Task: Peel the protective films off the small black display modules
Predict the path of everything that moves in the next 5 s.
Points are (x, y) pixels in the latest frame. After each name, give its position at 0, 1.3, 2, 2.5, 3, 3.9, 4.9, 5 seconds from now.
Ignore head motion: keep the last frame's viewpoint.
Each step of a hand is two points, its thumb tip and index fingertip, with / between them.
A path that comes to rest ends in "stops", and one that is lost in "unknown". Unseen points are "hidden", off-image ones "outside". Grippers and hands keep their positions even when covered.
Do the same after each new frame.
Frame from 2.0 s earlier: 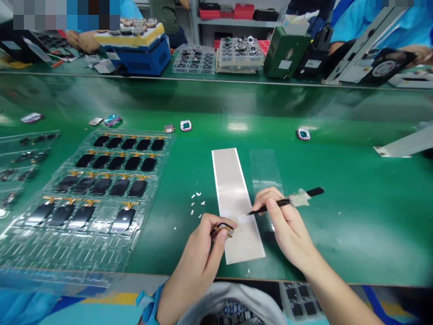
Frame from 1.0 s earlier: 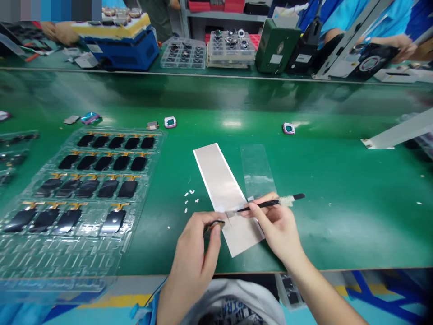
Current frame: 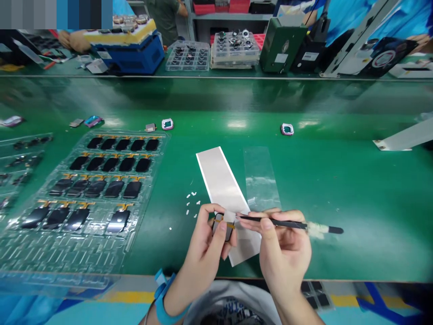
black tweezers with taped handle: (291, 224) (284, 227) (335, 237) (332, 237) (349, 239) (352, 274) (345, 279) (346, 278)
small black display module: (223, 227) (223, 226) (262, 246) (266, 243) (261, 238) (247, 226) (249, 222) (250, 222)
left hand: (227, 217)/(225, 218) (218, 217)/(222, 219) (263, 248)/(269, 244) (271, 246)/(278, 244) (268, 240)/(271, 241) (253, 225)/(265, 209) (250, 228)/(261, 200) (251, 228)/(262, 199)
right hand: (263, 216)/(272, 217) (256, 221)/(264, 223) (301, 231)/(307, 231) (300, 232)/(302, 231) (318, 232)/(329, 234) (295, 242)/(314, 253) (287, 243)/(308, 254) (288, 244)/(309, 256)

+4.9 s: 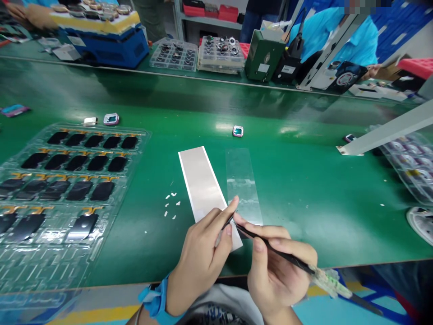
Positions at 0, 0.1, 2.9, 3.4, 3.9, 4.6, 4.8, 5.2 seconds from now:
black tweezers with taped handle: (303, 266) (305, 265) hidden hidden hidden (210, 244) (210, 238) (190, 195)
small black display module: (228, 221) (228, 221) (184, 122) stops
small black display module: (26, 227) (26, 227) hidden outside (55, 218) (183, 226) (183, 226) (198, 236)
left hand: (228, 227)/(239, 198) (229, 226)/(240, 198) (186, 101)/(188, 105) outside (47, 223)/(59, 231) (192, 220)/(196, 224) (193, 220)/(196, 224) (202, 237)/(202, 239)

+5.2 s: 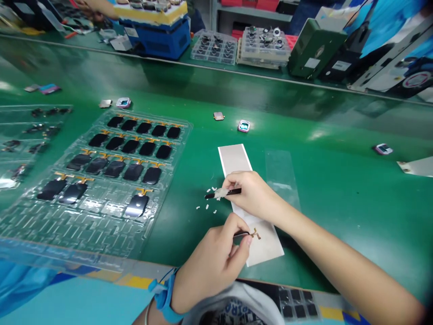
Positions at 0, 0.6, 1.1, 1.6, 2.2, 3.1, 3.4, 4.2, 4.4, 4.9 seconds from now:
black tweezers with taped handle: (231, 192) (274, 212) (274, 210) (288, 213) (292, 213) (312, 216) (288, 214) (289, 202) (281, 203) (316, 207)
white sheet of beige stickers: (247, 199) (247, 199) (247, 199) (247, 199) (247, 199) (246, 190) (249, 193) stops
small black display module: (242, 236) (228, 224) (234, 220) (242, 216) (241, 210) (238, 209) (245, 245) (241, 234) (241, 233) (254, 228)
left hand: (248, 238)/(248, 240) (231, 222)/(229, 224) (236, 218)/(234, 220) (249, 214)/(244, 216) (244, 208)/(245, 212) (240, 206)/(241, 212) (243, 248)/(258, 240) (245, 247)/(256, 245) (243, 248)/(254, 247) (252, 232)/(261, 232)
right hand: (228, 193)/(225, 196) (240, 224)/(243, 231) (240, 219)/(242, 224) (250, 215)/(253, 222) (274, 213)/(268, 219) (284, 214)/(284, 214) (265, 214)/(259, 218) (265, 201)/(267, 203) (258, 205)/(258, 207) (288, 204)/(292, 204)

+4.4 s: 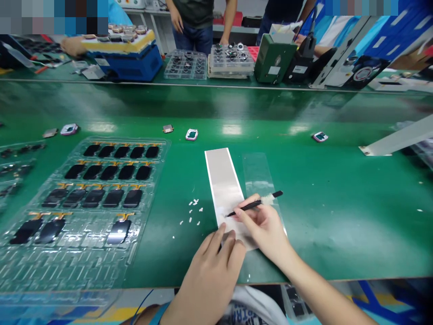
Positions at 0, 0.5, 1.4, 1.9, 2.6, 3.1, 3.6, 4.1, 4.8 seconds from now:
black tweezers with taped handle: (256, 204) (278, 204) (283, 227) (301, 237) (327, 238) (336, 238) (373, 278) (352, 270) (347, 274)
small black display module: (224, 239) (231, 233) (229, 227) (223, 227) (272, 243) (270, 243) (261, 239) (262, 231) (260, 230)
left hand: (225, 254)/(238, 251) (230, 237)/(239, 236) (226, 217)/(228, 221) (229, 217)/(220, 220) (275, 246)/(278, 248) (270, 243)/(274, 247) (267, 241)/(277, 237) (263, 237)/(270, 205) (258, 234)/(268, 204)
right hand: (235, 209)/(238, 211) (255, 205)/(260, 204) (257, 222)/(263, 226) (274, 228)/(282, 231) (299, 236)/(299, 237) (308, 234)/(314, 235) (314, 255)/(337, 263) (294, 246)/(315, 255) (289, 249)/(310, 255)

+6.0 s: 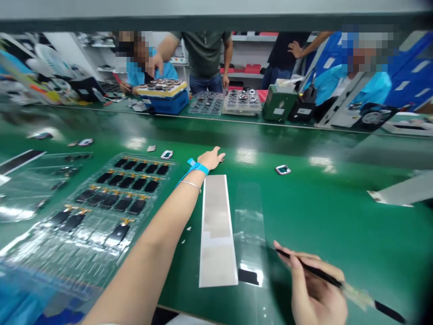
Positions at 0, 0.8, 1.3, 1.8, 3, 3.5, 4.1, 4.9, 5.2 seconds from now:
black tweezers with taped handle: (334, 282) (251, 292) (196, 299) (210, 237) (218, 245) (265, 240) (264, 245) (264, 270) (264, 269)
small black display module: (222, 158) (190, 162) stops
small black display module: (74, 221) (27, 227) (167, 255) (169, 250) (174, 251) (209, 270) (219, 267) (208, 250) (209, 249)
left hand: (225, 156)/(221, 151) (82, 216)/(81, 222) (185, 251)/(188, 257) (180, 246)/(184, 249) (186, 249)/(187, 251) (211, 274)/(222, 267) (219, 283)/(230, 281) (208, 243)/(214, 247) (209, 243)/(214, 246)

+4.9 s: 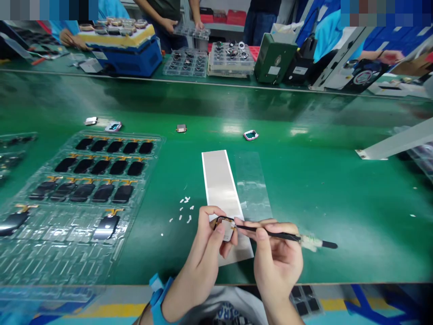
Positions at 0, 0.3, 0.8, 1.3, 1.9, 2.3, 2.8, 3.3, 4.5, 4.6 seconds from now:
black tweezers with taped handle: (287, 236) (286, 235) (288, 236) (324, 233) (317, 243) (331, 240) (351, 278) (359, 286) (341, 288) (341, 288)
small black display module: (225, 227) (226, 226) (227, 228) (245, 239) (260, 245) (251, 242) (245, 244) (243, 236) (248, 232) (248, 232)
left hand: (220, 219)/(226, 221) (221, 219)/(225, 221) (221, 220)/(224, 222) (245, 237)/(248, 238) (264, 246)/(266, 248) (260, 243)/(261, 245) (259, 246)/(273, 246) (252, 235)/(264, 220) (250, 236)/(259, 205) (250, 235)/(259, 205)
right hand: (260, 226)/(266, 230) (259, 225)/(265, 229) (260, 227)/(267, 231) (291, 230)/(299, 227) (287, 242)/(286, 241) (303, 238)/(311, 238) (296, 257)/(317, 267) (299, 255)/(321, 267) (281, 251)/(302, 264) (281, 251)/(301, 264)

